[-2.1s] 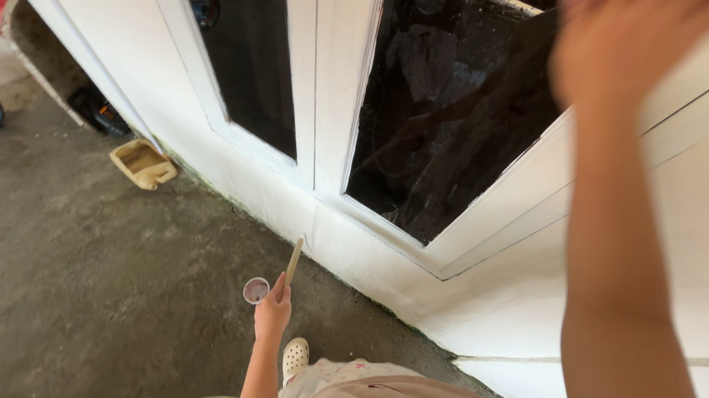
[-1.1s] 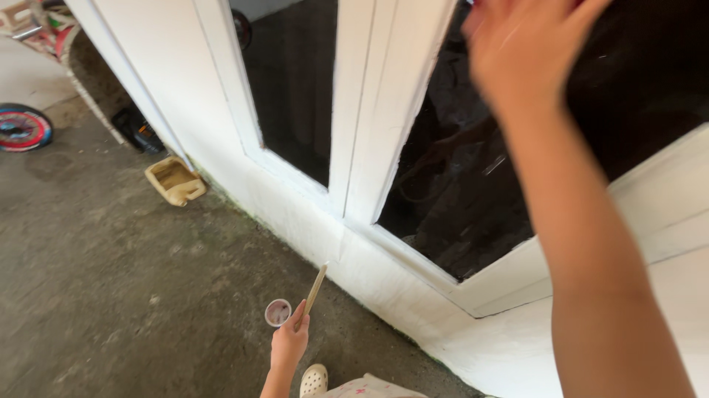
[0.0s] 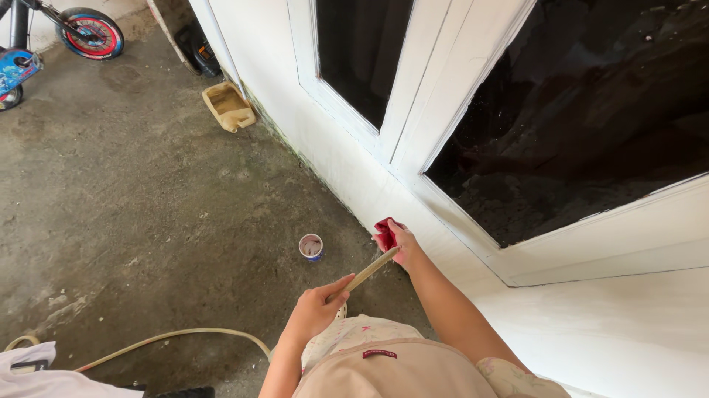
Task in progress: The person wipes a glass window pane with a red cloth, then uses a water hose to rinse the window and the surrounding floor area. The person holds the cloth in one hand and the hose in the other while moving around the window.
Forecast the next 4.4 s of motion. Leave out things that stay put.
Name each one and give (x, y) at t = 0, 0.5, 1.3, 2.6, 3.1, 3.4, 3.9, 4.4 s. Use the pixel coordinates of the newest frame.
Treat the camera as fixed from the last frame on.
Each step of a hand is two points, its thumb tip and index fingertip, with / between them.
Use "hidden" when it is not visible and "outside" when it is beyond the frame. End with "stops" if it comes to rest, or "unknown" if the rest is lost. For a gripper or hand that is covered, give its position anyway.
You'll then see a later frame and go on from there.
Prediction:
red cloth: (384, 233) (382, 240) (441, 127) (424, 256) (549, 120) (504, 159) (463, 195) hidden
beige water hose: (363, 275) (352, 272) (332, 271) (402, 283) (376, 264) (376, 264) (371, 257) (383, 258)
left hand: (346, 296)/(350, 274) (338, 292)/(339, 271) (322, 295)/(320, 276) (381, 297)/(388, 280) (362, 283)/(364, 265) (360, 284)/(361, 266) (356, 277)/(356, 261) (365, 277)/(368, 261)
right hand: (391, 219)/(387, 222) (372, 228)/(376, 232) (418, 152)/(421, 115) (439, 252)/(431, 245) (572, 144)/(577, 117) unknown

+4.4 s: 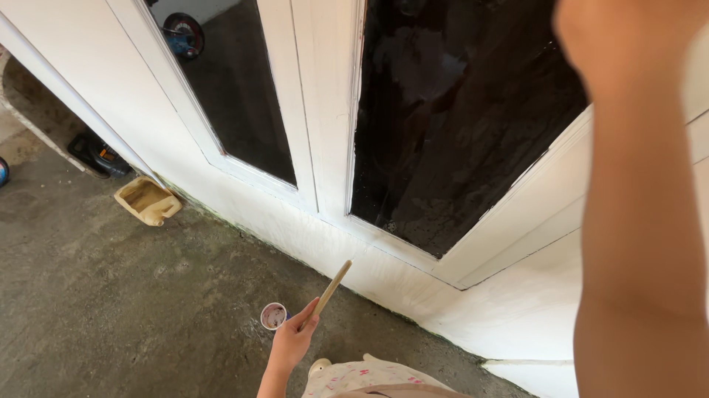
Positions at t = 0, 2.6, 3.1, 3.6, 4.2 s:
red cloth: hidden (399, 122) (527, 76) (425, 235) (372, 271)
beige water hose: (329, 292) (321, 285) (331, 292) (337, 301) (341, 309)
left hand: (316, 317)/(315, 300) (307, 316)/(305, 299) (316, 318)/(316, 303) (324, 325)/(324, 308) (325, 331)/(329, 313)
right hand: (544, 13)/(553, 11) (418, 126)/(409, 99) (552, 58)/(604, 16) (422, 250)/(417, 238) (385, 257)/(372, 257)

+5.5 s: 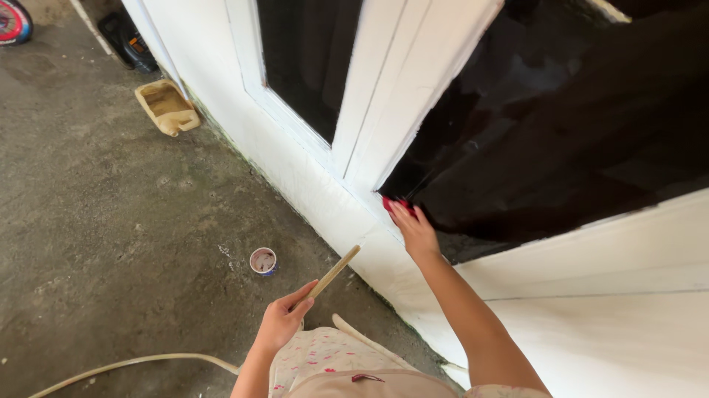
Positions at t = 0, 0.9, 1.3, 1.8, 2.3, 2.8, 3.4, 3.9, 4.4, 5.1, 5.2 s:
red cloth: (395, 206) (441, 175) (371, 243) (425, 180) (412, 192) (403, 201) (371, 282) (340, 282) (325, 269) (306, 230) (299, 230)
beige water hose: (329, 277) (333, 280) (330, 297) (329, 287) (332, 289) (329, 295) (363, 311) (344, 316) (331, 322) (294, 314) (290, 314)
left hand: (311, 301)/(313, 282) (313, 301)/(317, 284) (305, 321)/(311, 304) (306, 311)/(311, 295) (311, 313)/(317, 297) (310, 321)/(315, 306) (349, 324)/(350, 319) (326, 275)/(329, 278) (313, 255)/(319, 253) (304, 213)/(312, 222) (297, 213)/(301, 223)
right hand: (402, 228)/(393, 209) (445, 201)/(439, 174) (380, 237)/(372, 232) (437, 192)/(434, 186) unknown

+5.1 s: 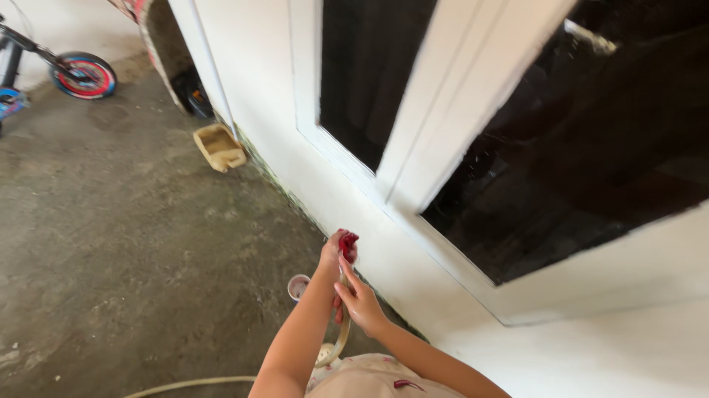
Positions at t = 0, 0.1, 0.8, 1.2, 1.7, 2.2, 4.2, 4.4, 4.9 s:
red cloth: (348, 245) (340, 246) (305, 292) (304, 271) (311, 248) (318, 222) hidden outside outside
beige water hose: (345, 321) (340, 321) (290, 285) (272, 248) (303, 270) (302, 241) (297, 227) (294, 227) (281, 222)
left hand: (346, 230)/(353, 238) (339, 230)/(342, 239) (288, 264)/(310, 274) (282, 256)/(289, 253) (308, 279)/(304, 280) (309, 250)/(308, 255) (304, 232)/(302, 251) (303, 233)/(303, 252) (287, 230)/(283, 235)
right hand: (336, 288)/(340, 257) (334, 284)/(336, 255) (288, 246)/(291, 224) (300, 266)/(303, 261) (317, 243)/(316, 231) (312, 215)/(313, 214) unknown

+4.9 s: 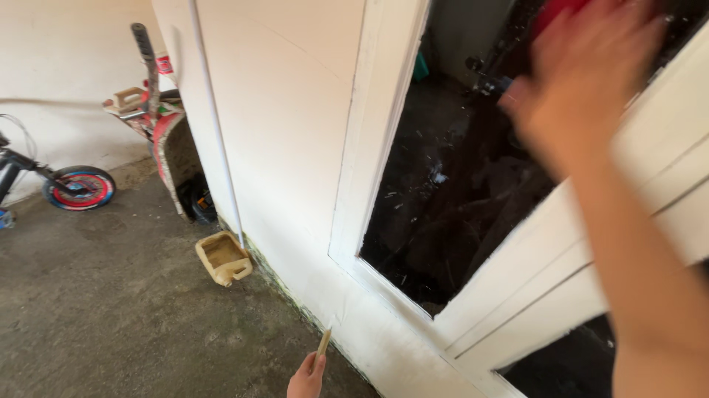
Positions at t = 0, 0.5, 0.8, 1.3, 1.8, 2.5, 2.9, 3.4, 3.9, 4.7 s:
red cloth: (563, 15) (461, 5) (417, 198) (364, 325) (367, 330) (359, 374) (339, 366) (345, 388) outside (340, 330)
beige water hose: (322, 345) (320, 353) (319, 352) (346, 390) (342, 385) outside outside outside stops
left hand: (325, 350)/(317, 352) (321, 360)/(315, 361) (316, 363)/(312, 362) outside outside/(333, 397) (326, 387)/(315, 384) (316, 387)/(311, 375) (331, 388)/(331, 377) outside (272, 328)/(286, 330)
right hand: (515, 86)/(572, 13) (432, 55)/outside (425, 217)/(414, 203) (371, 307)/(364, 310) (365, 308)/(362, 316) (358, 366)/(354, 360) (341, 377)/(336, 362) (355, 379)/(348, 378) (294, 386)/(299, 397) (387, 306)/(384, 308)

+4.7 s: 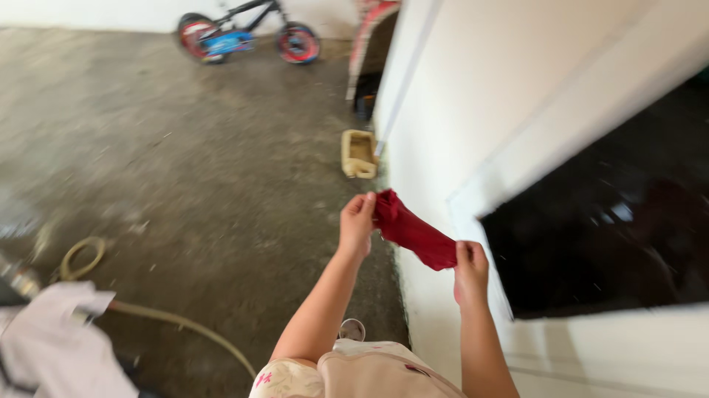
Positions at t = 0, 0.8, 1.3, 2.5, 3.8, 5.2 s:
red cloth: (414, 232) outside outside outside hidden hidden
left hand: (370, 194)/(379, 201) outside outside outside outside outside
right hand: (461, 243)/(457, 244) outside outside outside unknown

